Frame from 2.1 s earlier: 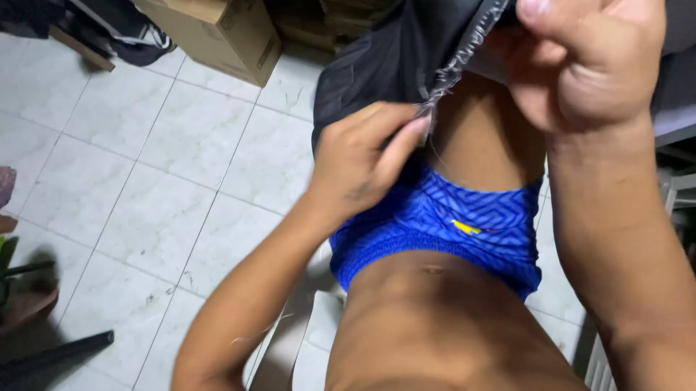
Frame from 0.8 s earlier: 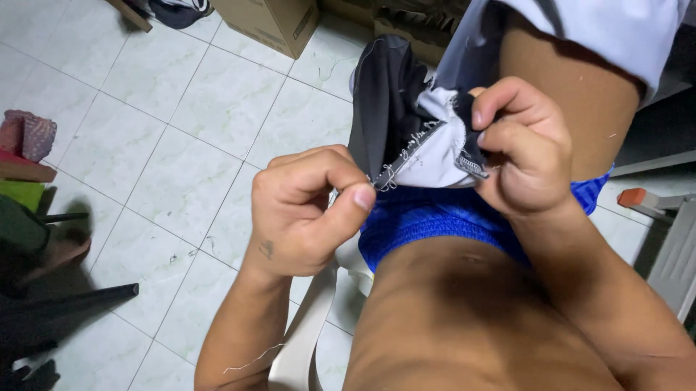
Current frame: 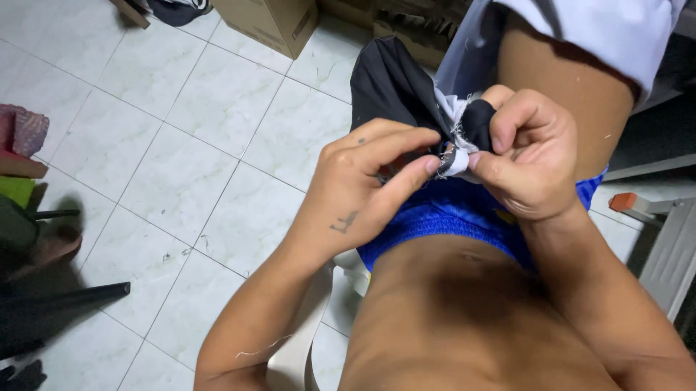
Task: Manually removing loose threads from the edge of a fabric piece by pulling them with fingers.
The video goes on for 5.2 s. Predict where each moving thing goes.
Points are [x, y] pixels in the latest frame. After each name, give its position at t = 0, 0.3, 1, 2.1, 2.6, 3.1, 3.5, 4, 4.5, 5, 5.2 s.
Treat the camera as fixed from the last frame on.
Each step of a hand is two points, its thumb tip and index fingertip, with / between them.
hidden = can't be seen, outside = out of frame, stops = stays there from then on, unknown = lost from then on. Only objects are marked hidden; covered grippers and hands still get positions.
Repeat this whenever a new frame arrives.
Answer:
black and light gray fabric garment: [419, 103] [418, 110] [416, 115] [409, 126] [410, 119] [405, 119] [421, 95] [425, 99] [429, 105] [441, 101] [448, 95]
left hand: [433, 162]/[439, 141] [429, 174]/[429, 182] [400, 157]/[396, 174] [317, 211]/[321, 223] [398, 175]/[373, 119] [359, 277]/[324, 310] [181, 195]/[105, 150] [392, 138]/[427, 120] [372, 157]/[377, 156] [255, 236]/[257, 237] [238, 279]/[242, 280]
right hand: [467, 154]/[505, 150] [464, 158]/[504, 155] [465, 156]/[504, 149] [460, 150]/[495, 141] [458, 145]/[503, 135] [449, 124]/[493, 130] [493, 78]/[542, 73] [492, 101]/[544, 92] [533, 98]/[583, 92] [603, 77]/[642, 66] [627, 57]/outside

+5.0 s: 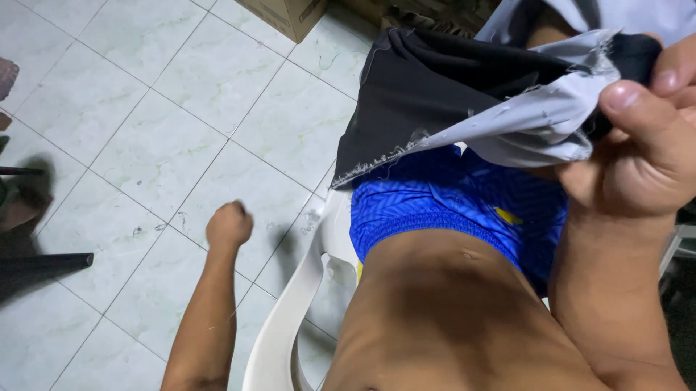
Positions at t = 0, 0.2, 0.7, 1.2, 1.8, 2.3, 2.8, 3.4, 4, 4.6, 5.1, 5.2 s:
black and light gray fabric garment: [462, 96] [470, 90] [489, 73] [505, 82] [515, 79] [529, 74] [527, 73] [524, 80] [492, 75] [455, 117] [445, 107] [446, 106]
left hand: [240, 217]/[242, 219] [217, 261]/[221, 262] [218, 276]/[209, 275] [403, 124]/[408, 102] [446, 90]/[434, 115] [512, 97]/[505, 100] [515, 101]/[509, 106] [520, 112]/[517, 79] [437, 124]/[441, 128] [420, 119]/[393, 146] [496, 186]/[478, 171] [488, 173]/[472, 175]
right hand: [626, 90]/[664, 83] [656, 71]/[601, 1] outside [685, 54]/outside [655, 60]/outside [623, 72]/[682, 58] [610, 80]/[670, 61] [593, 94]/[650, 69] [617, 79]/[672, 56] [549, 166]/[502, 140] [543, 164]/[536, 144] [546, 163]/[546, 145]

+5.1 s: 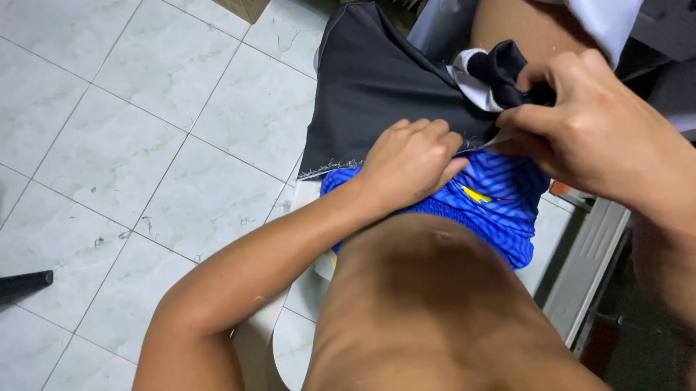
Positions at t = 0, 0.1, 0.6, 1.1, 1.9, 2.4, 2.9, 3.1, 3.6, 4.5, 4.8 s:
left hand: [466, 166]/[447, 152] [457, 153]/[441, 157] [437, 156]/[461, 141] [361, 143]/[341, 151] [406, 163]/[395, 165] [300, 183]/[296, 181] [121, 270]/[112, 277] [129, 276]/[111, 282] [387, 170]/[385, 148] [358, 163]/[344, 174] [309, 164]/[299, 169]
right hand: [510, 141]/[502, 121] [513, 140]/[512, 122] [508, 143]/[515, 125] [516, 138]/[516, 126] [520, 134]/[515, 126] [515, 131]/[512, 127] [526, 124]/[519, 122] [526, 126]/[520, 123] [521, 130]/[522, 122] [521, 129]/[520, 122] [530, 125]/[524, 123]

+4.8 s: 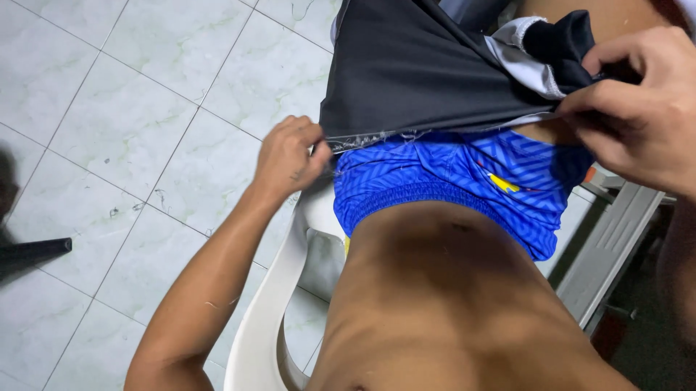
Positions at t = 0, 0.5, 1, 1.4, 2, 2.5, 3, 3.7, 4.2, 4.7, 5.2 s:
left hand: [323, 144]/[312, 149] [185, 214]/[185, 226] [190, 207]/[181, 204] [390, 145]/[391, 135] [391, 147]/[382, 146] [222, 194]/[215, 204] [109, 264]/[102, 269] [411, 141]/[403, 141] [387, 133]/[382, 134] [405, 148]/[391, 151] [298, 158]/[293, 160]

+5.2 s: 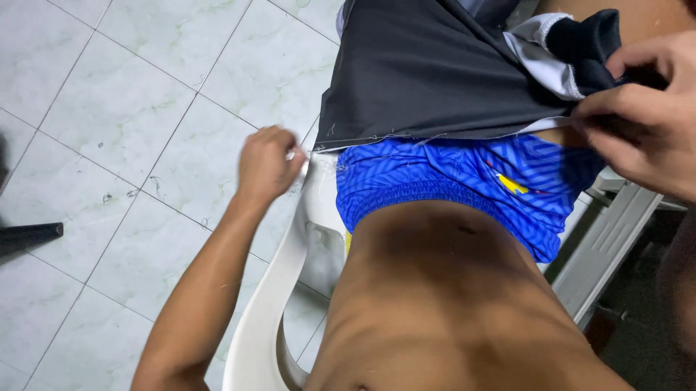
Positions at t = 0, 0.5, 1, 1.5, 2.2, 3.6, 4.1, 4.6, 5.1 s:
left hand: [298, 150]/[293, 152] [42, 286]/[32, 307] [297, 139]/[296, 125] [411, 151]/[392, 156] [204, 155]/[206, 156] [33, 237]/[30, 237] [187, 177]/[166, 170] [439, 126]/[440, 129] [425, 130]/[424, 136]
right hand: [577, 118]/[579, 107] [585, 122]/[583, 110] [577, 120]/[577, 107] [576, 116]/[575, 107] [575, 115]/[574, 106] [602, 89]/[609, 81] [596, 92]/[607, 83] [604, 97]/[612, 87] [599, 97]/[606, 85]

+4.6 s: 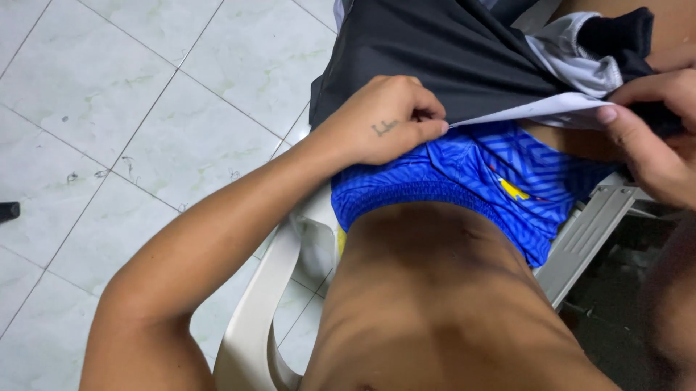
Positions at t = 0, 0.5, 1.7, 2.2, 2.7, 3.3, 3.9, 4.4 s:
black and light gray fabric garment: [451, 56] [455, 62] [449, 69] [451, 62] [451, 65] [454, 56] [468, 47] [463, 52]
left hand: [445, 125]/[444, 128] [429, 128]/[428, 134] [126, 197]/[116, 210] [100, 233]/[94, 237] [403, 154]/[393, 163] [310, 145]/[297, 130] [446, 109]/[423, 104] [338, 111]/[325, 113]
right hand: [608, 107]/[616, 98] [602, 106]/[609, 95] [600, 113]/[602, 105] [608, 107]/[612, 98] [602, 108]/[613, 98] [635, 58]/[639, 65] [633, 53]/[638, 59] [635, 60]/[640, 65]

